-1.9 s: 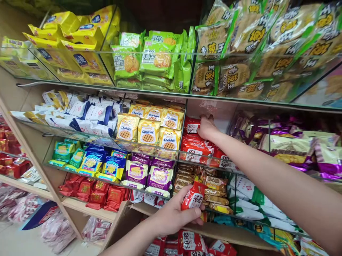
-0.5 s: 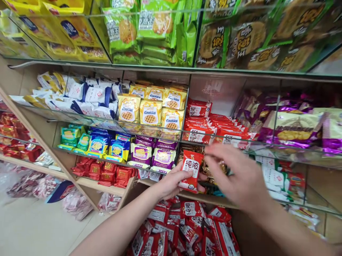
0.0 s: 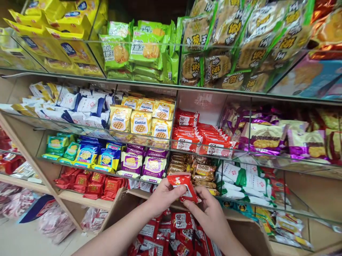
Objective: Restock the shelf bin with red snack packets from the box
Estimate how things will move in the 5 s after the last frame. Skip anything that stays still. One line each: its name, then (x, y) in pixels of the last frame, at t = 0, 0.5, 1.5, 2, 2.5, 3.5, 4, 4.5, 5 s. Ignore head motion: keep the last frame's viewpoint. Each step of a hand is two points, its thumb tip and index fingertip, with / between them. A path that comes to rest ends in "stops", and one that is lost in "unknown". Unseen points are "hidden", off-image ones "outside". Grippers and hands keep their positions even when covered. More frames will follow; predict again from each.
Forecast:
red snack packet: (183, 188) (205, 120) (187, 120) stops
red snack packet: hidden hidden hidden hidden hidden (186, 184) (188, 185) (188, 187) (205, 123)
left hand: (185, 187)/(189, 178) (179, 176)/(188, 179) (190, 194)/(191, 194) (191, 198)/(186, 195) (190, 189)/(189, 197) (187, 183)/(185, 170) (183, 177)/(185, 171) (180, 176)/(186, 172) (174, 171)/(184, 174)
right hand: (187, 199)/(189, 195) (214, 131)/(218, 118) (189, 124)/(194, 113) (191, 111)/(197, 104) unknown

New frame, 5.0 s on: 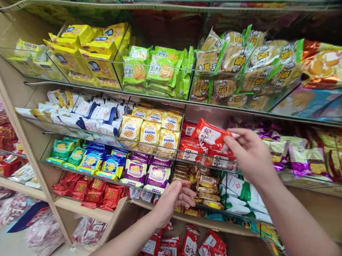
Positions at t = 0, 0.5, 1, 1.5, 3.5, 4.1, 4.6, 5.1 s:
red snack packet: (212, 136) (192, 133) stops
left hand: (182, 181)/(190, 185) (195, 197)/(195, 200) (197, 199)/(197, 201) (198, 200)/(198, 203) (198, 202)/(190, 202) (198, 201)/(195, 204) stops
right hand: (221, 140)/(222, 135) (195, 134)/(198, 129) (191, 134)/(191, 126) (187, 134)/(187, 123) (193, 145)/(183, 145) unknown

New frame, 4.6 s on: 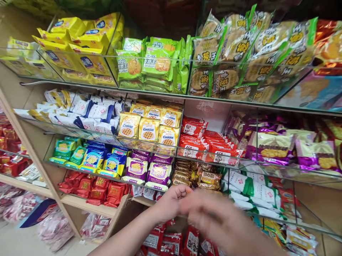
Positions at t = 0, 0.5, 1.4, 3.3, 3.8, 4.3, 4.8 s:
red snack packet: hidden hidden hidden hidden (190, 191) (193, 193) (205, 128)
left hand: (198, 199)/(195, 199) (197, 199)/(194, 201) (197, 200)/(194, 201) (178, 175)/(193, 190) (188, 182)/(192, 178) (186, 179)/(192, 179) (180, 179)/(195, 189)
right hand: (188, 208)/(176, 205) (195, 129)/(198, 123) (185, 130)/(183, 121) unknown

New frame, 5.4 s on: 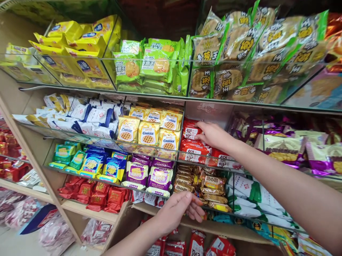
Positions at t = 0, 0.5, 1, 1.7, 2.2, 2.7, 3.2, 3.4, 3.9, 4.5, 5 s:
red snack packet: hidden hidden hidden hidden (208, 238) (208, 214) (209, 215) (211, 213) (222, 139) (196, 137) (195, 140)
left hand: (193, 192)/(202, 207) (195, 194)/(202, 207) (201, 203)/(199, 212) (206, 211)/(202, 214) (199, 210)/(209, 209) (202, 202)/(198, 189) (197, 192)/(193, 202) (194, 193)/(193, 205) (190, 194)/(193, 198) (199, 206)/(199, 205) (200, 208)/(200, 209)
right hand: (196, 136)/(196, 127) (198, 126)/(200, 118) outside/(181, 250) (204, 252)/(192, 244) (202, 240)/(205, 232) (218, 218)/(217, 204) (229, 207)/(229, 220) (230, 206)/(228, 211) (226, 142)/(229, 133) (200, 138)/(198, 131) (199, 150)/(196, 129)

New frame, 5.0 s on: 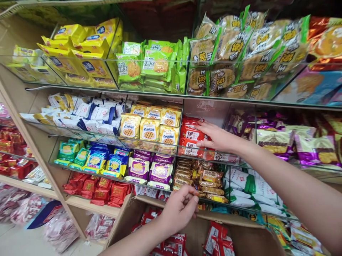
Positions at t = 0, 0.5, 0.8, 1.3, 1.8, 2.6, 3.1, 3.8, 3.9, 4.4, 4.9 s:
red snack packet: hidden hidden hidden hidden hidden (203, 206) (206, 202) (205, 201) (204, 199) (198, 193) (201, 195)
left hand: (197, 197)/(198, 198) (199, 199)/(199, 200) (199, 200)/(200, 201) (199, 192)/(196, 193) (200, 193)/(196, 193) (203, 195)/(201, 190) (198, 192)/(199, 185) (191, 182)/(187, 187) (190, 180)/(187, 185) (194, 184)/(188, 175) (195, 188)/(193, 179)
right hand: (197, 144)/(194, 126) (194, 144)/(195, 122) (194, 141)/(195, 121) outside unknown

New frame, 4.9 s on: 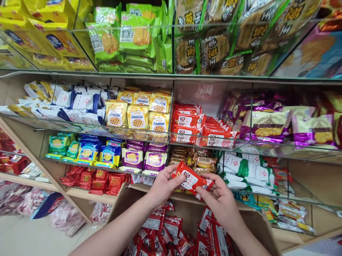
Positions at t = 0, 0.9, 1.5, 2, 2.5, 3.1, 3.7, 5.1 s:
red snack packet: (192, 181) (186, 118) stops
red snack packet: hidden hidden hidden hidden hidden hidden (188, 195) (197, 176)
left hand: (185, 174)/(184, 166) (187, 176)/(186, 173) (188, 179)/(188, 178) (186, 174)/(182, 179) (191, 181)/(188, 182) (192, 182)/(189, 182) (176, 162)/(189, 173) (178, 161)/(188, 165)
right hand: (200, 186)/(201, 176) (192, 118)/(191, 112) (186, 123)/(192, 105) (179, 226)/(182, 232) (176, 241)/(170, 226) (188, 246)/(178, 223) (206, 214)/(192, 191) (214, 190)/(214, 190)

